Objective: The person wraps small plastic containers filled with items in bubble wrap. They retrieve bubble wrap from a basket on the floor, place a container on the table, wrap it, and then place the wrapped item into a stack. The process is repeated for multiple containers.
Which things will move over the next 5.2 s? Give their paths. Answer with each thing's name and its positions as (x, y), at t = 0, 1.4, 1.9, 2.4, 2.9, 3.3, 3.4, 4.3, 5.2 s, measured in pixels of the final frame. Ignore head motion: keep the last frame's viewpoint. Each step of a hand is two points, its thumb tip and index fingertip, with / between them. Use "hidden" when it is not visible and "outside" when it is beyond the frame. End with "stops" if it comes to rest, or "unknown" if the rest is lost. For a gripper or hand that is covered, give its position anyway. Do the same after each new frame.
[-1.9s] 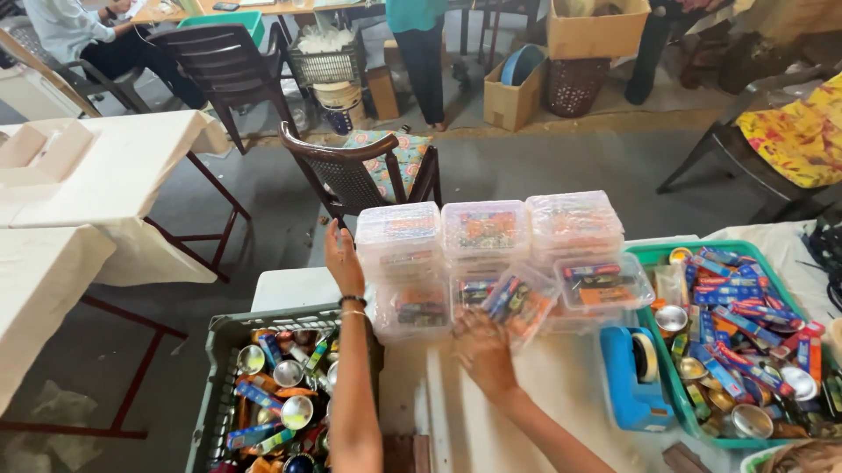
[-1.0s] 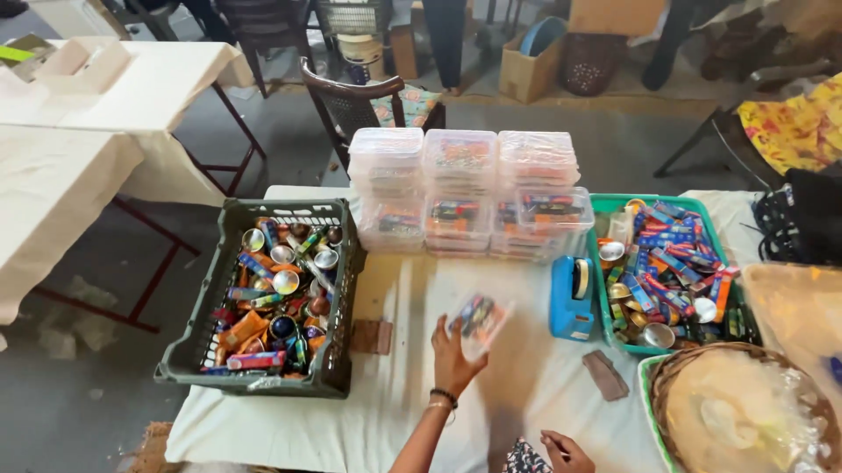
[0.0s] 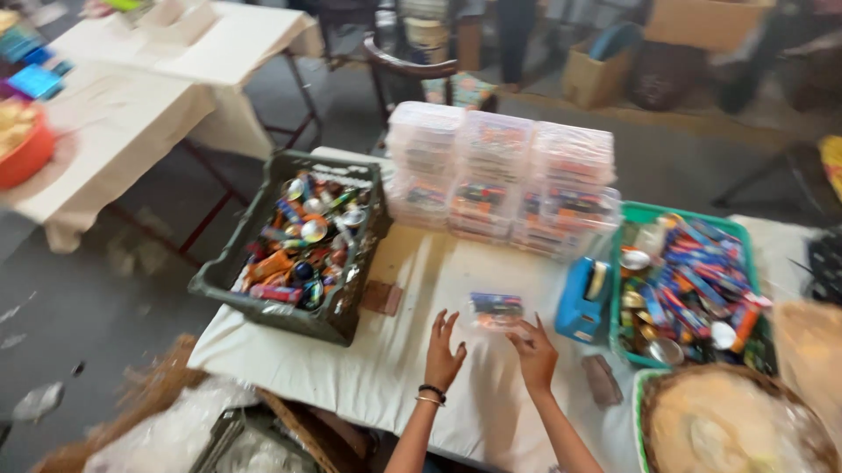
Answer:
sheet of clear plastic wrap: hidden hidden hidden (293, 442) (318, 436) (354, 380) (359, 372) (408, 369) (505, 348)
left hand: (466, 349)/(459, 318) outside/(276, 472) outside outside (334, 472)/(305, 451) outside outside (397, 358)/(387, 337) (508, 365)/(493, 313)

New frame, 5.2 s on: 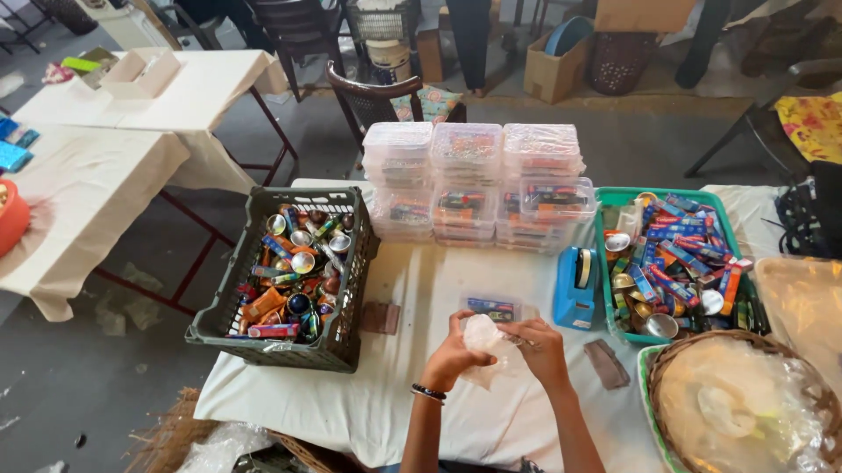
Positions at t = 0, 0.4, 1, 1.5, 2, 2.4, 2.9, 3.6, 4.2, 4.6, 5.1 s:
sheet of clear plastic wrap: (485, 346) (488, 300) (500, 300) (495, 281) (493, 289) (476, 288) (470, 300) (469, 321) (477, 331) (469, 316) (458, 329)
left hand: (490, 360)/(469, 314) (473, 329)/(457, 304) (447, 290)/(464, 290) (457, 291)/(469, 289) (453, 299)/(467, 297) (438, 296)/(449, 298) (418, 312)/(429, 307) (419, 324)/(405, 314) (490, 352)/(481, 336) (465, 316)/(474, 314) (420, 306)/(440, 293)
right hand: (516, 334)/(510, 323) (546, 318)/(559, 291) (560, 302)/(557, 304) (527, 290)/(557, 283) (505, 300)/(533, 287) (487, 300)/(514, 286) (498, 317)/(526, 297) (508, 332)/(518, 309) (490, 349)/(484, 323) (502, 334)/(498, 314) (497, 321)/(476, 323)

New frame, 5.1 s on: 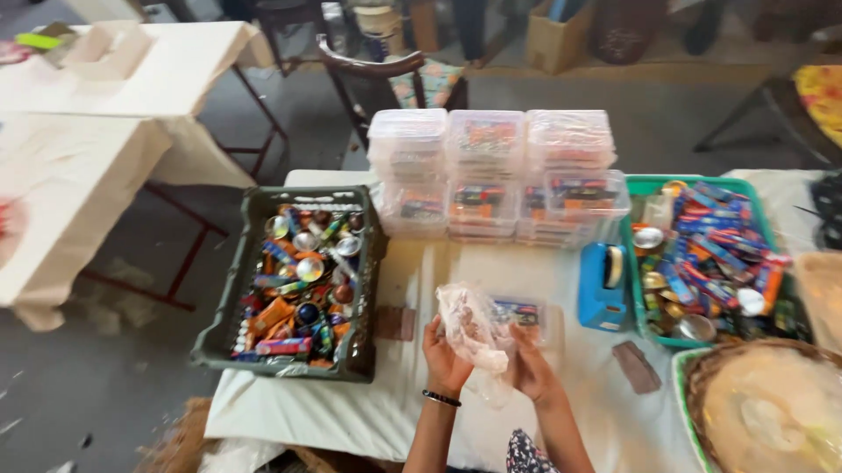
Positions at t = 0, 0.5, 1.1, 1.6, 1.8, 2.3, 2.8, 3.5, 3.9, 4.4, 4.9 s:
sheet of clear plastic wrap: (476, 336) (480, 333) (458, 326) (490, 326) (492, 331) (492, 337) (496, 331) (505, 331) (504, 337) (490, 354) (482, 329)
left hand: (437, 318)/(457, 302) (425, 321)/(431, 314) (475, 354)/(476, 343) (451, 333)/(455, 335) (423, 319)/(431, 320) (432, 324)/(433, 322) (435, 323)/(445, 324) (490, 347)/(489, 339) (479, 343)/(483, 338) (472, 334)/(472, 334) (493, 361)/(488, 336)
right hand: (514, 324)/(492, 326) (534, 313)/(527, 313) (490, 355)/(497, 300) (525, 342)/(530, 337) (542, 339)/(549, 337) (550, 331)/(549, 325) (534, 343)/(538, 322) (521, 352)/(528, 341) (529, 348)/(534, 337) (508, 357)/(513, 334) (515, 359)/(515, 347)

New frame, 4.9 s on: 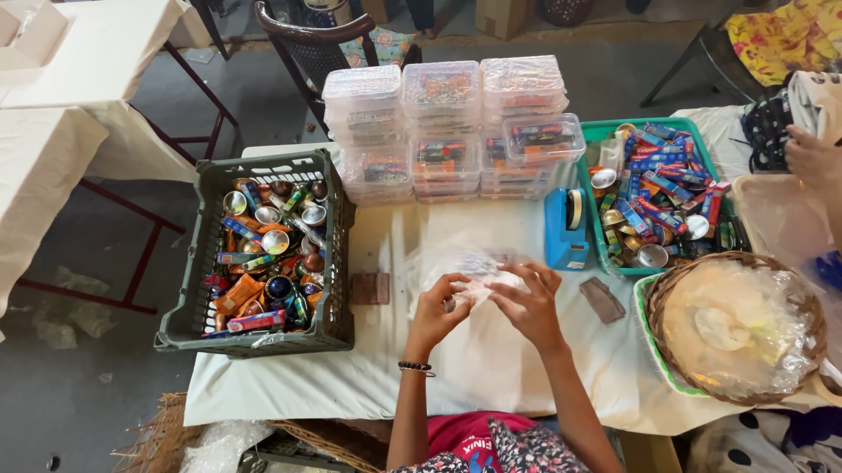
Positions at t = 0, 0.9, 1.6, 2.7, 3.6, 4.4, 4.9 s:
sheet of clear plastic wrap: (459, 273) (429, 310) (420, 323) (478, 289) (513, 309) (443, 251) (422, 297)
left hand: (471, 303)/(466, 281) (487, 324)/(480, 287) (481, 324)/(482, 309) (494, 305)/(505, 297) (481, 285)/(478, 271) (413, 306)/(408, 283) (450, 327)/(448, 311)
right hand: (492, 297)/(491, 285) (502, 326)/(494, 310) (623, 253)/(625, 253) (532, 286)/(537, 253) (560, 271)/(547, 272) (532, 245)/(534, 247) (453, 303)/(463, 275)

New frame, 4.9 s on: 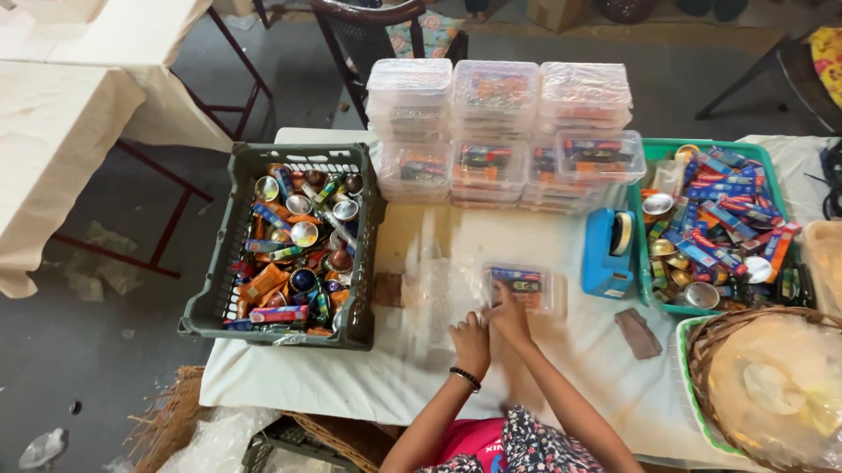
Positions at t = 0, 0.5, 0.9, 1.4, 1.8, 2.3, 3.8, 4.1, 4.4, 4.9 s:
small clear plastic container of chocolates: (518, 288) (518, 288) (518, 288) (518, 288) (518, 288) (518, 288) (518, 274) (525, 266) stops
sheet of clear plastic wrap: (451, 297) (492, 281) (488, 295) (494, 284) (487, 281) (488, 288) (495, 261) (494, 271) (487, 298) (472, 299)
left hand: (477, 331)/(476, 314) (490, 336)/(495, 324) (529, 346)/(539, 336) (467, 311)/(459, 300) (428, 304)/(428, 302) (438, 302)/(425, 301) (490, 297)/(469, 278) (487, 300)/(482, 276) (525, 309)/(516, 273) (522, 315)/(517, 277)
right hand: (483, 308)/(496, 280) (545, 286)/(544, 278) (510, 304)/(511, 279) (505, 318)/(517, 276) (507, 330)/(517, 275) (510, 339)/(515, 274) (526, 310)/(537, 282) (513, 336)/(522, 314) (530, 334)/(527, 324) (513, 253)/(514, 252)

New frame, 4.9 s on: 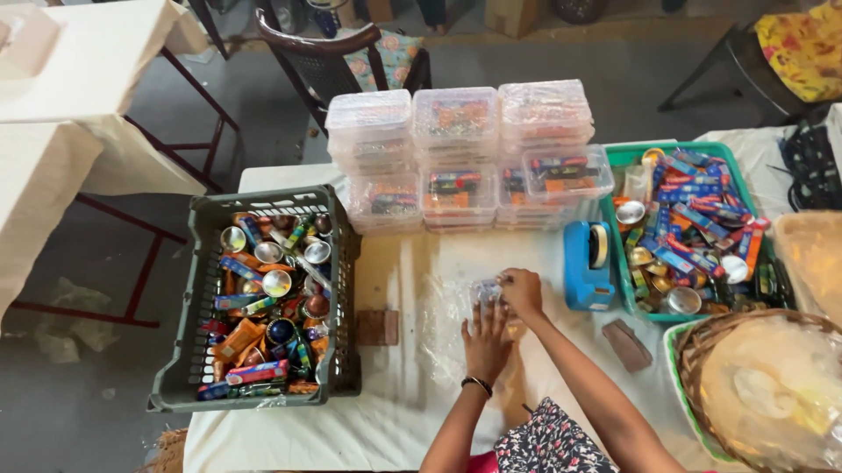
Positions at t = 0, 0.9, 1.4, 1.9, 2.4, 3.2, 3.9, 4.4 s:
small clear plastic container of chocolates: (500, 302) (500, 302) (500, 302) (515, 309) (545, 354) (579, 378) (474, 323) (524, 279)
sheet of clear plastic wrap: (459, 331) (459, 316) (430, 337) (407, 353) (475, 299) (484, 311) (470, 316) (492, 364)
left hand: (512, 343)/(502, 305) (507, 336)/(503, 297) (471, 351)/(462, 312) (463, 350)/(421, 336) (495, 344)/(515, 314) (503, 359)/(515, 335) (490, 372)/(503, 354) (476, 414)/(479, 391)

